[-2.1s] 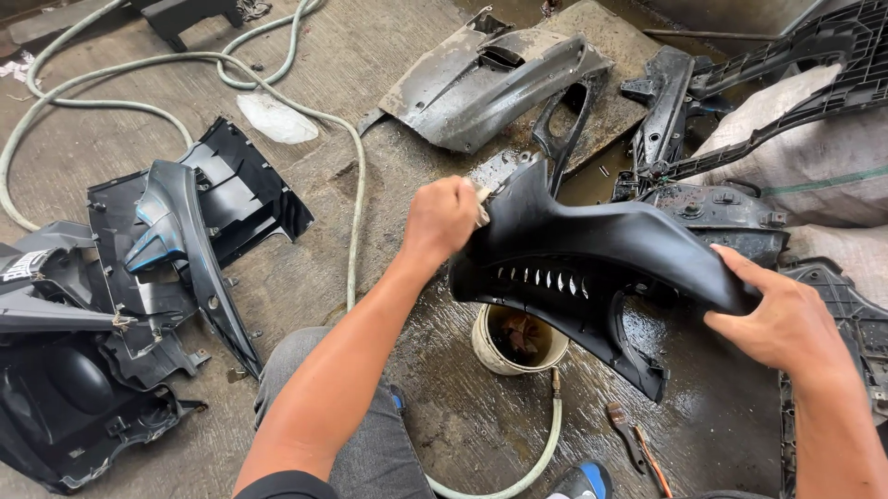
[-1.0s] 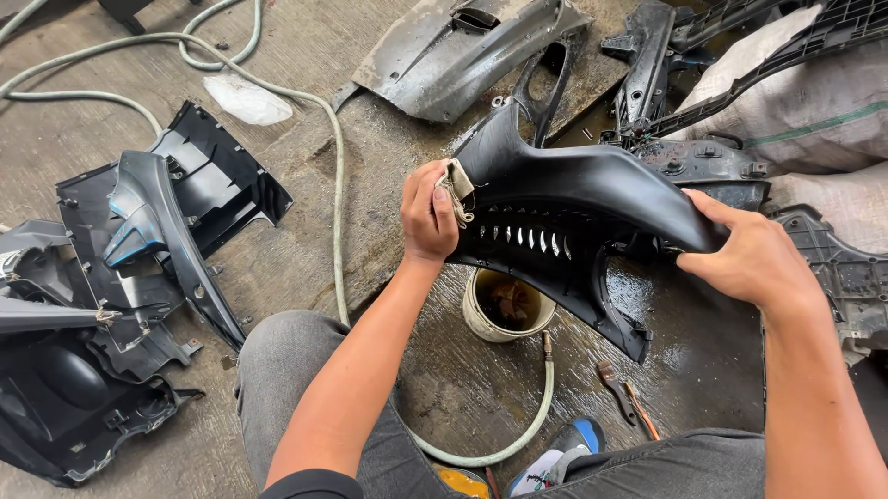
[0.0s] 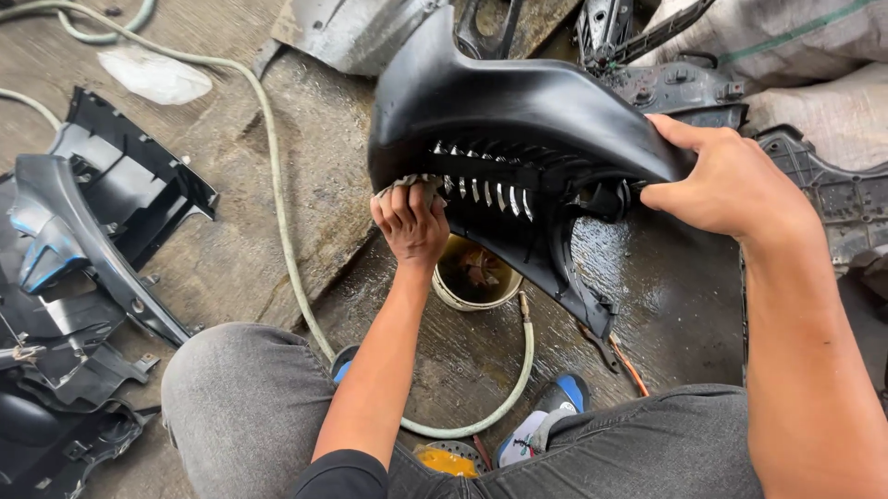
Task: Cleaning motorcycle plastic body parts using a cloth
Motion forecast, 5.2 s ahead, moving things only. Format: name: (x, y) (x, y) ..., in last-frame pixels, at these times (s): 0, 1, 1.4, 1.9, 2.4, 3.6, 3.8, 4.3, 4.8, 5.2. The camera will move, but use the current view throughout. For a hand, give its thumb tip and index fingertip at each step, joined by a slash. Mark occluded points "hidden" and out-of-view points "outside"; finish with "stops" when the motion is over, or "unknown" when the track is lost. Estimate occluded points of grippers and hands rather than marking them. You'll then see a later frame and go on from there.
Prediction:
beige cleaning cloth: (416, 186) (463, 206) (465, 220) (441, 210) (466, 222) (541, 285) (545, 297) (583, 295) (555, 228) (559, 271)
left hand: (432, 195)/(419, 180) (462, 225)/(460, 197) (475, 241)/(456, 216) (440, 229)/(439, 197) (468, 243)/(459, 209) (534, 301)/(531, 274) (535, 312)/(533, 290) (558, 305)/(576, 278) (559, 257)/(568, 227) (555, 293)/(563, 264)
right hand: (664, 198)/(656, 124) (652, 207)/(638, 122) (669, 202)/(663, 117) (662, 195)/(655, 127) (663, 195)/(652, 130) (654, 197)/(653, 125) (653, 199)/(657, 122) (645, 199)/(651, 123) stops

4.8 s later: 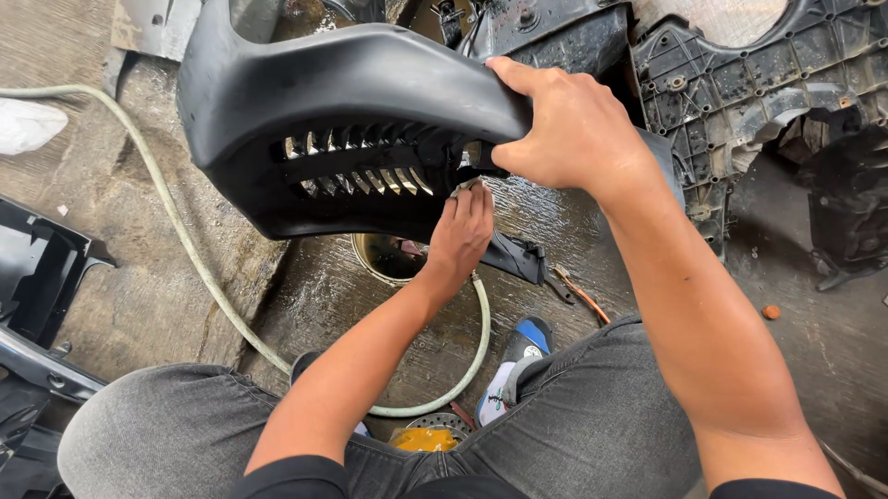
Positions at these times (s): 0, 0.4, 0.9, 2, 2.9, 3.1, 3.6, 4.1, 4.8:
black vented plastic motorcycle fairing: (368, 139) (360, 140) (363, 137) (350, 151) (372, 184) (378, 173) (381, 195) (387, 162) (393, 167)
beige cleaning cloth: (468, 187) (482, 231) (496, 264) (515, 277) (416, 172) (428, 155) (402, 140) (473, 189) (403, 147)
left hand: (481, 215)/(480, 183) (486, 253)/(483, 223) (497, 291)/(495, 254) (515, 302)/(526, 278) (380, 196)/(404, 140) (397, 183)/(410, 118) (394, 169)/(377, 107) (367, 117)/(363, 31) (305, 123)/(262, 87)
right hand: (519, 154)/(496, 62) (519, 150)/(501, 57) (517, 146)/(507, 54) (505, 154)/(483, 60) (512, 156)/(486, 67) (496, 166)/(485, 66) (411, 179)/(373, 73) (461, 215)/(467, 168) (419, 175)/(390, 136)

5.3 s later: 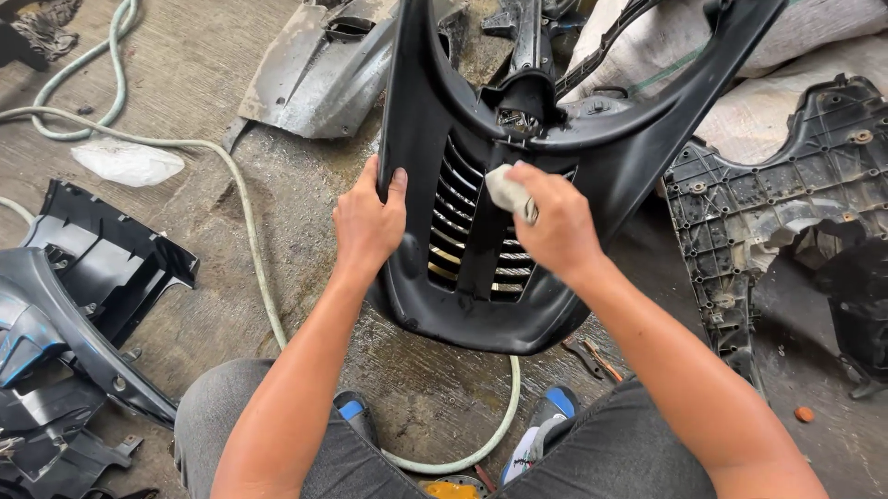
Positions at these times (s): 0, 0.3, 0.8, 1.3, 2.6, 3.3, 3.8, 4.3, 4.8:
black vented plastic motorcycle fairing: (493, 201) (492, 203) (482, 220) (493, 270) (503, 257) (499, 237) (485, 253) stops
beige cleaning cloth: (509, 191) (480, 265) (647, 157) (658, 158) (611, 144) (657, 137) (592, 172) (542, 211) (588, 147)
left hand: (403, 171)/(379, 160) (402, 175)/(378, 167) (385, 198)/(388, 219) (424, 249)/(422, 268) (482, 294)/(462, 227) (453, 298)/(448, 233) (448, 305)/(444, 242) stops
right hand: (517, 206)/(505, 171) (495, 290)/(473, 263) (682, 155)/(660, 125) (691, 151)/(661, 106) (634, 130)/(616, 140) (652, 162)/(686, 146) (590, 193)/(598, 156) (545, 226)/(531, 197) (589, 163)/(587, 142)

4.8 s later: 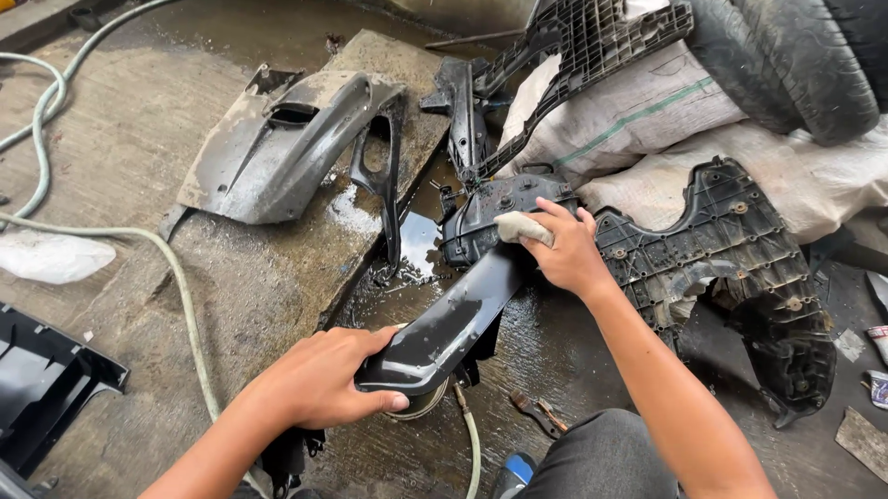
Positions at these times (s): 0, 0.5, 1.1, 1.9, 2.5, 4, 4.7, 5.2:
beige cleaning cloth: (520, 227) (551, 202) (559, 223) (457, 349) (462, 287) (513, 341) (496, 260) (452, 368)
left hand: (395, 404)/(397, 334) (390, 400)/(389, 338) (386, 396)/(382, 335) (405, 399)/(392, 332) (415, 398)/(388, 323) (424, 405)/(405, 335) (424, 393)/(394, 325) (428, 390)/(395, 326)
right hand: (523, 242)/(518, 222) (551, 213)/(543, 202) (554, 238)/(553, 220) (463, 357)/(451, 334) (471, 306)/(463, 281) (516, 356)/(501, 345) (499, 280)/(493, 249) (460, 382)/(439, 354)

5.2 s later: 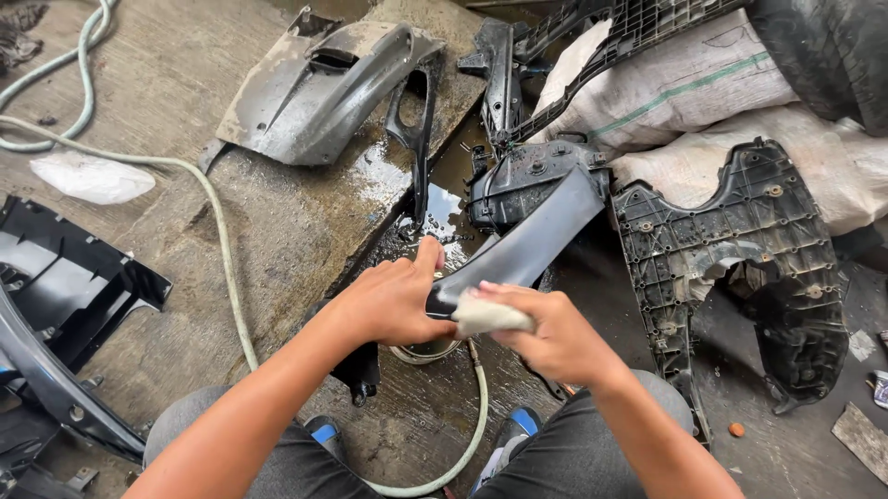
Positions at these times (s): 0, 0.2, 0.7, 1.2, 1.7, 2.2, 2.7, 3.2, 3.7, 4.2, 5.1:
black vented plastic motorcycle fairing: (472, 284) (465, 266) (489, 281) (508, 291) (468, 280) (455, 282) (450, 276) (446, 273) (443, 269) (452, 266) (446, 261)
beige cleaning cloth: (488, 316) (567, 262) (544, 232) (520, 232) (618, 140) (470, 204) (524, 248) (471, 231) (537, 268) (528, 215) (586, 296)
left hand: (463, 334)/(436, 271) (467, 311)/(433, 259) (455, 285)/(475, 251) (447, 237)/(496, 176) (404, 256)/(416, 195) (399, 258)/(423, 196) (406, 254)/(421, 196) (421, 218)/(419, 191) (417, 215)/(418, 188) (410, 223)/(418, 183) (407, 221)/(409, 185)
right hand: (495, 330)/(477, 302) (586, 262)/(573, 253) (552, 210)/(542, 215) (516, 225)/(519, 229) (629, 132)/(616, 112) (504, 218)/(457, 197) (565, 245)/(516, 250) (507, 231)/(460, 229) (551, 277)/(516, 263) (563, 232)/(516, 202) (606, 317)/(569, 294)

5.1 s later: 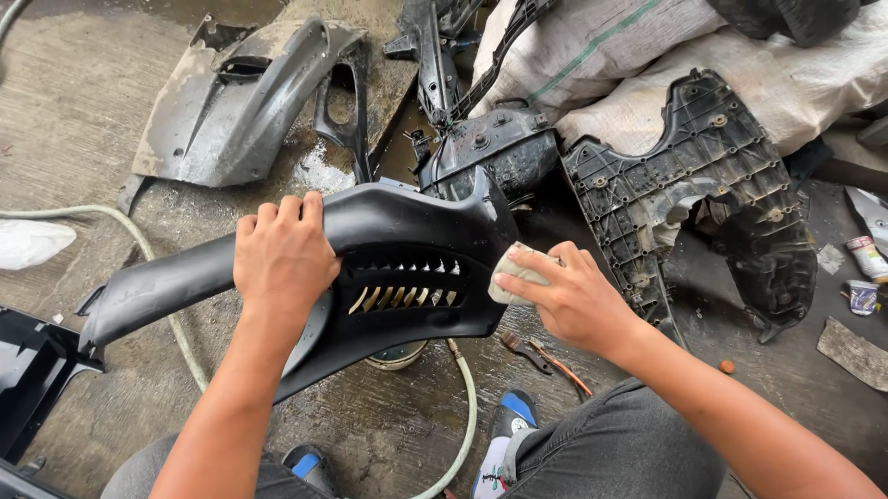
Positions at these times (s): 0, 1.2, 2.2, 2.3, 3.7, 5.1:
beige cleaning cloth: (516, 274) (503, 242) (481, 187) (481, 197) (506, 217) (523, 240)
left hand: (314, 238)/(308, 199) (312, 239)/(309, 204) (330, 257)/(300, 209) (330, 258)/(302, 208) (330, 257)/(297, 213) (327, 249)/(296, 204)
right hand: (540, 291)/(499, 277) (529, 262)/(485, 252) (481, 206)/(466, 177) (478, 202)/(467, 182) (499, 220)/(502, 197) (520, 259)/(525, 244)

